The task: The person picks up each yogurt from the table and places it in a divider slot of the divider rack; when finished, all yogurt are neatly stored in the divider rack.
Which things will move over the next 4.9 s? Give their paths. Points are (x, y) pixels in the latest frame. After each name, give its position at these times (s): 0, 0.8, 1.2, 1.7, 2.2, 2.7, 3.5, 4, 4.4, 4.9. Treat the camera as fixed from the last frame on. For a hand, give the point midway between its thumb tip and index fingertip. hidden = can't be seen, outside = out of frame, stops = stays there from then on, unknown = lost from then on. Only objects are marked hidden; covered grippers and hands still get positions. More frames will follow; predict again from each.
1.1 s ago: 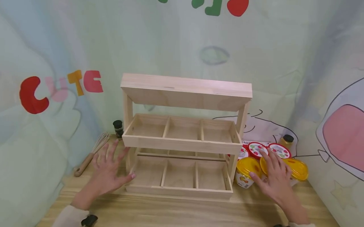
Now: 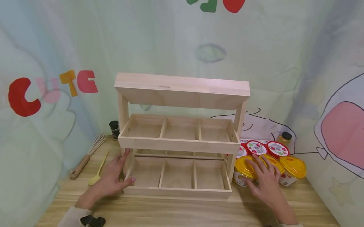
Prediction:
yellow-lidded yogurt cup: (245, 171) (247, 172) (250, 171) (247, 173) (242, 174) (230, 175) (209, 173) (199, 171) (190, 170) (179, 169)
right hand: (236, 168) (239, 169) (242, 170) (238, 171) (232, 171) (221, 172) (201, 170) (191, 167) (182, 166) (171, 164)

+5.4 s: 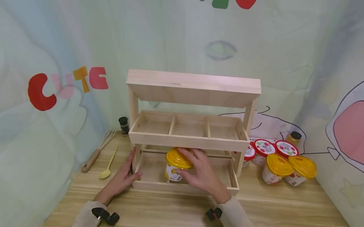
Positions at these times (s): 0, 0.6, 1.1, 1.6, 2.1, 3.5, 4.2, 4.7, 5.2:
yellow-lidded yogurt cup: (179, 165) (166, 166) (159, 165) (156, 165) (152, 167) stops
right hand: (171, 160) (159, 161) (152, 161) (148, 162) (145, 164) (163, 166) (185, 167) (200, 170) (213, 169)

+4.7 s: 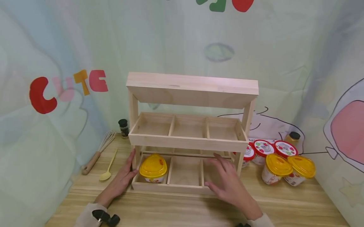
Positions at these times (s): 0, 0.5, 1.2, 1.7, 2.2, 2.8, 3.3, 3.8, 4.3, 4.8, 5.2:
right hand: (200, 170) (212, 170) (222, 170) (228, 170) (235, 170) (243, 169) (251, 167) (257, 166) (264, 167) stops

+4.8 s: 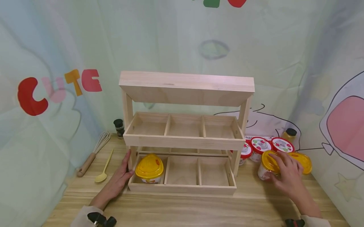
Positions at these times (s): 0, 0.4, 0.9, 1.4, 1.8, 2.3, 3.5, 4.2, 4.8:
yellow-lidded yogurt cup: (271, 166) (270, 166) (267, 166) (262, 167) (257, 167) (249, 169) (230, 168) (220, 168) (212, 168)
right hand: (260, 165) (260, 164) (257, 164) (253, 165) (248, 167) (240, 167) (221, 164) (212, 163) (204, 163)

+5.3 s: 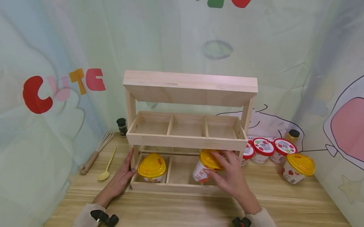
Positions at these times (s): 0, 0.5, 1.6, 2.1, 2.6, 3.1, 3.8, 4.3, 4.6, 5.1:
yellow-lidded yogurt cup: (208, 166) (199, 165) (189, 167) stops
right hand: (200, 162) (191, 160) (179, 167) (180, 168) (194, 165) (213, 165) (236, 162) (257, 162) (266, 164) (277, 160)

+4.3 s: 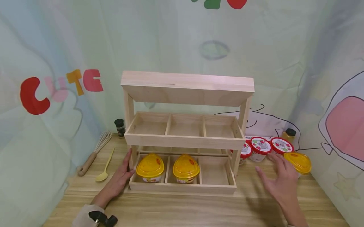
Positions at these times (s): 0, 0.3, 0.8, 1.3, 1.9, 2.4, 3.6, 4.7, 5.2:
yellow-lidded yogurt cup: (295, 166) (295, 166) (295, 166) (295, 166) (294, 167) (294, 166) (290, 159) (270, 163) (264, 165)
right hand: (254, 161) (263, 163) (274, 159) (281, 160) (284, 164) (285, 164) (283, 158) (265, 162) (258, 166)

